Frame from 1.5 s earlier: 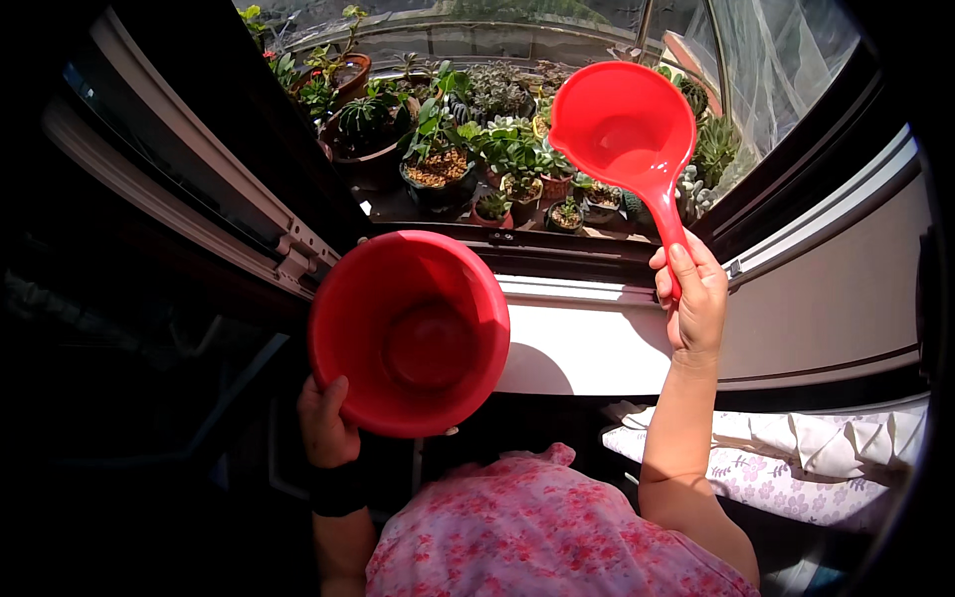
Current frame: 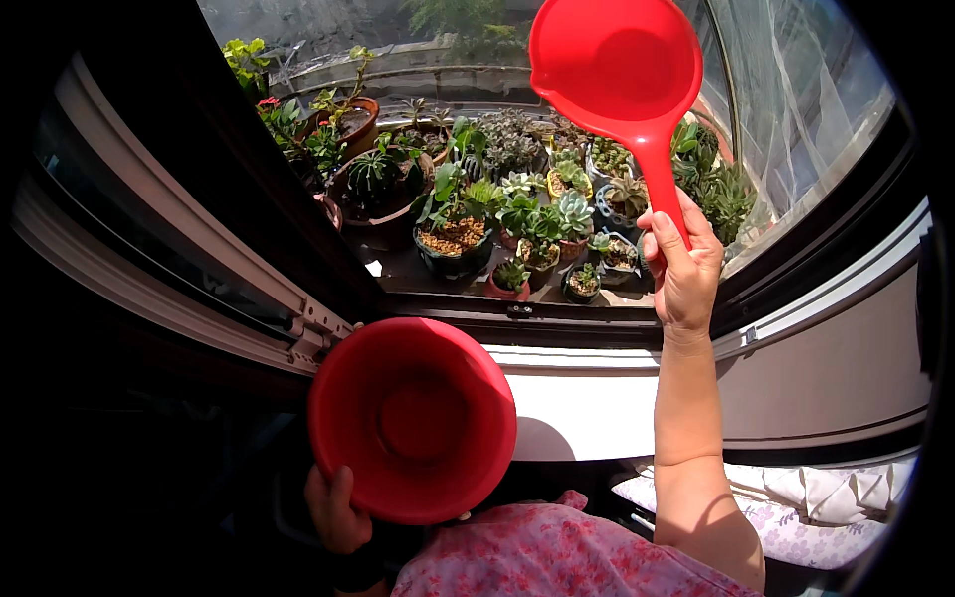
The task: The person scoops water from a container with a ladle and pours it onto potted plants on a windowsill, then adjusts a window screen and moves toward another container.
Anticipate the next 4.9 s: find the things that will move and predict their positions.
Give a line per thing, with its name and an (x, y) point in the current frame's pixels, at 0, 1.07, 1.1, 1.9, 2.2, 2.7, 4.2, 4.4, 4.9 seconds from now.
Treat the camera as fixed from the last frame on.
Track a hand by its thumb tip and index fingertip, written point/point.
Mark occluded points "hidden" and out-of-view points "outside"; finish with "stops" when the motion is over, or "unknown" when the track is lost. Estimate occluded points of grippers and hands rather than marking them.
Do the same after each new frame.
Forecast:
red plastic bucket: (412, 419) (398, 442) (397, 443) (425, 438) (341, 427) (447, 450) (359, 403) (341, 422) (366, 503)
red plastic ladle: (619, 78) (641, 125) (646, 123) (603, 268) (478, 473) (479, 495) (360, 405) (348, 424) (400, 519)
left hand: (349, 471)/(346, 451) (356, 502)/(322, 466) (355, 501)/(322, 466) (339, 482)/(344, 455) (341, 491)/(347, 463) (360, 503)/(365, 480) (266, 468)/(274, 437) (282, 478)/(269, 449) (301, 562)/(295, 521)
right hand: (663, 216)/(660, 187) (657, 245)/(665, 224) (657, 244)/(668, 223) (697, 433)/(672, 392) (642, 539)/(612, 508) (601, 546)/(575, 508) (806, 433)/(847, 436) (798, 419)/(832, 414) (806, 426)/(837, 434)

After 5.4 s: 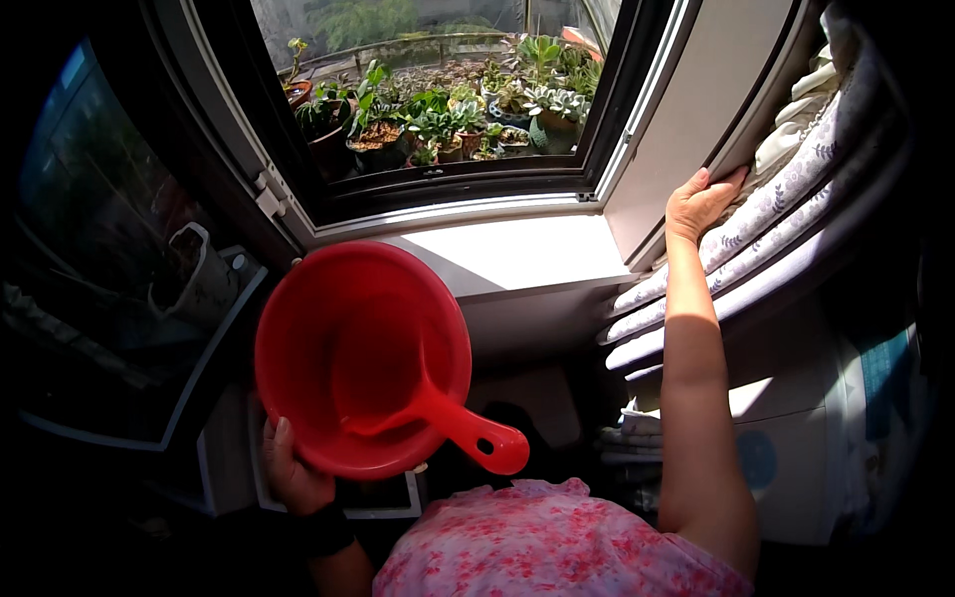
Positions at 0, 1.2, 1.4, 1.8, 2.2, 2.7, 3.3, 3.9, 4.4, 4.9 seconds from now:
red plastic bucket: (363, 360) (490, 390) (488, 397) (487, 430) (594, 496) outside outside outside hidden hidden
red plastic ladle: (391, 385) (537, 416) (531, 431) (539, 485) (636, 554) outside outside hidden hidden hidden
left hand: (279, 426)/(286, 394) (438, 443)/(444, 423) (439, 445)/(444, 427) (454, 469)/(462, 453) (602, 538)/(603, 529) (661, 567)/(650, 570) (661, 580)/(652, 584) (609, 581)/(598, 584) (429, 586)/(430, 589) (379, 588)/(384, 593)
right hand: (702, 167)/(739, 169) (642, 336)/(620, 333) (627, 420)/(595, 413) (587, 513)/(583, 494) (646, 580)/(644, 574) outside outside unknown

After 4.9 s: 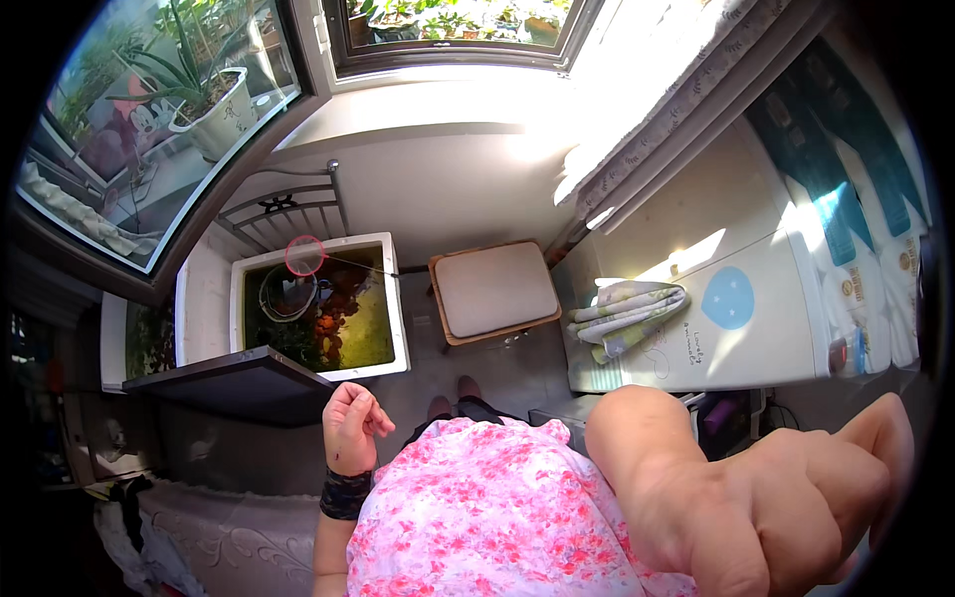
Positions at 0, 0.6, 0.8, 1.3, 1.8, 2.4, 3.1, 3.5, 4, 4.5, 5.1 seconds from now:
dark-framed mesh window screen: (242, 387) (242, 387) (242, 387) (242, 387) (242, 387) (242, 387) (242, 387) (242, 387) (242, 387) (242, 387) (227, 400)
left hand: (363, 392)/(367, 400) (426, 356)/(430, 365) (429, 345)/(432, 354) (418, 218)/(419, 226) (382, 108)/(373, 104) (383, 110)/(375, 106) (382, 115)/(372, 114) (381, 115)/(371, 110) (391, 105)/(380, 101) (426, 205)/(417, 202) (204, 405)/(177, 365)

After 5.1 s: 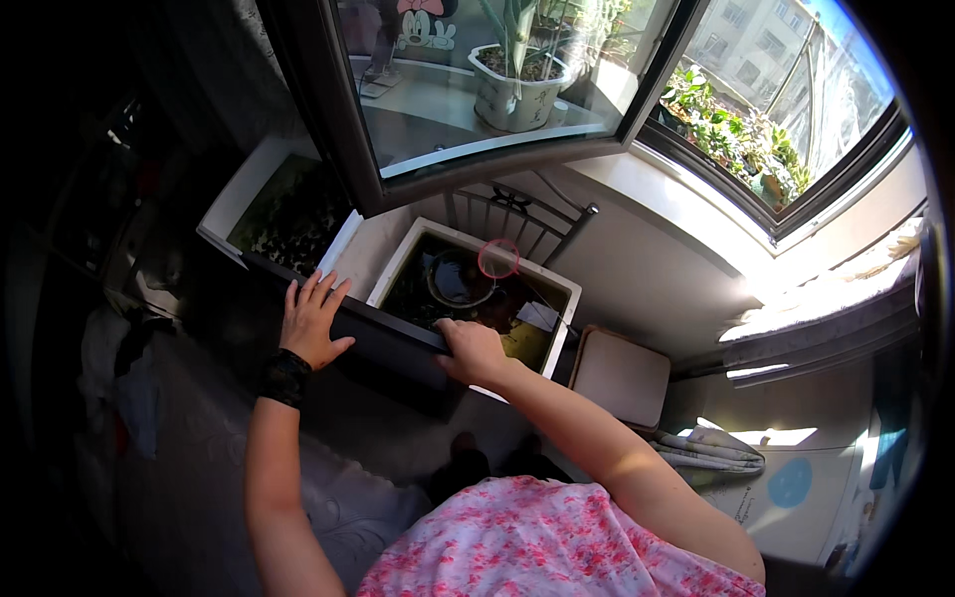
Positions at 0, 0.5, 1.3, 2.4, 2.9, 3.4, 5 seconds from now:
dark-framed mesh window screen: (380, 351) (380, 393) (603, 529) (774, 239) (839, 194) (838, 162) (818, 100)
left hand: (347, 337)/(347, 284) (334, 381)/(331, 364) (525, 530)/(513, 516) (97, 239)/(220, 64) (624, 346)/(595, 321) (752, 126)/(720, 122) (712, 62)/(703, 64)
right hand: (441, 359)/(445, 334) (445, 438)/(454, 424) (678, 534)/(699, 482) (803, 450)/(788, 444) (867, 345)/(851, 345) (847, 342)/(834, 345) (835, 258)/(826, 265)

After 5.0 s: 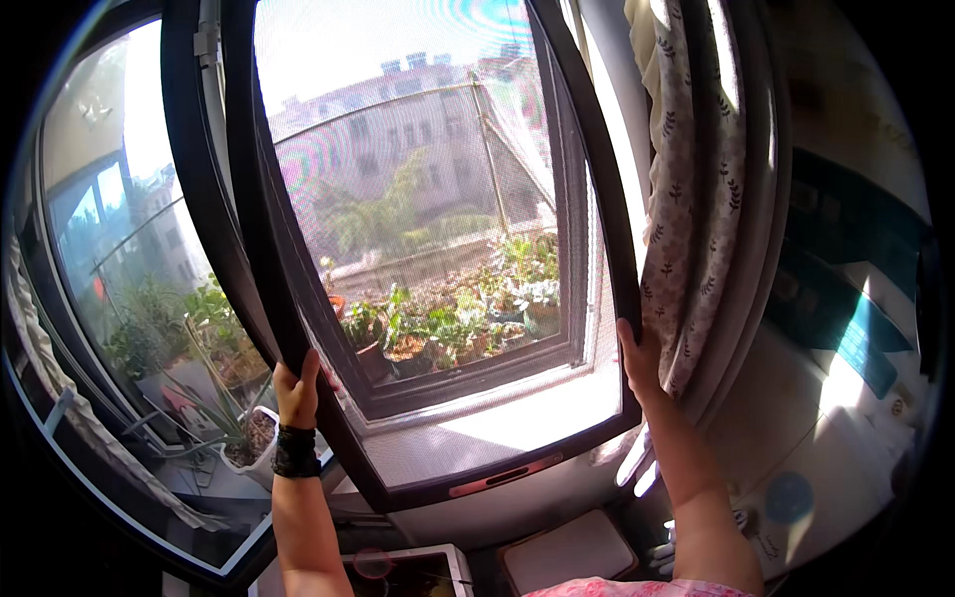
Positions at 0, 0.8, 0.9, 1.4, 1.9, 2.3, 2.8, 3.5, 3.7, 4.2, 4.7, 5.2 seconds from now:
dark-framed mesh window screen: (440, 231) (410, 229) (405, 228) (417, 224) (439, 223) (458, 325) (450, 317) (437, 299) (438, 300) (444, 313) (445, 309) (445, 335)
left hand: (313, 352)/(314, 356) (317, 344)/(318, 350) (313, 340)/(309, 339) (310, 349)/(270, 327) (311, 337)/(278, 317) (313, 307)/(283, 287) (314, 299)/(280, 284) (382, 489)/(376, 473) (373, 535)/(373, 523) (393, 527)/(391, 516) (397, 557)/(394, 546) outside
right hand: (619, 321)/(622, 332) (611, 319)/(612, 323) (604, 319)/(601, 322) (606, 322)/(608, 339) (616, 313)/(617, 324) (607, 292)/(610, 297) (491, 424)/(484, 423) (469, 362)/(466, 366) (464, 357)/(463, 363) (465, 359)/(469, 366) (465, 356)/(468, 366) (520, 477)/(516, 484)

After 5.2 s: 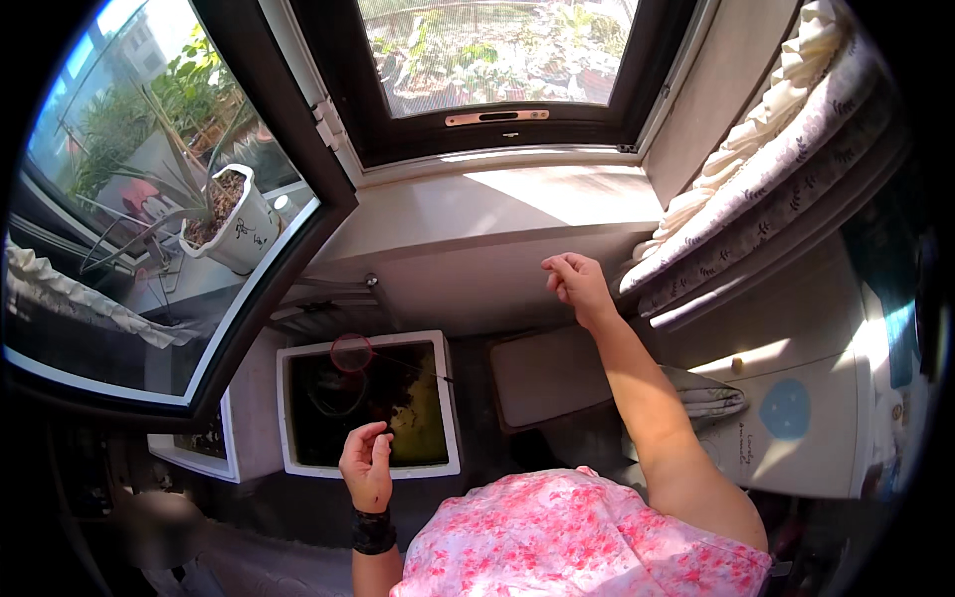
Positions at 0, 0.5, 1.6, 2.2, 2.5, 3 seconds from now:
left hand: (383, 438)/(382, 426) (447, 513)/(452, 506) outside outside outside outside
right hand: (553, 260)/(545, 268) (566, 503)/(564, 502) outside outside outside outside

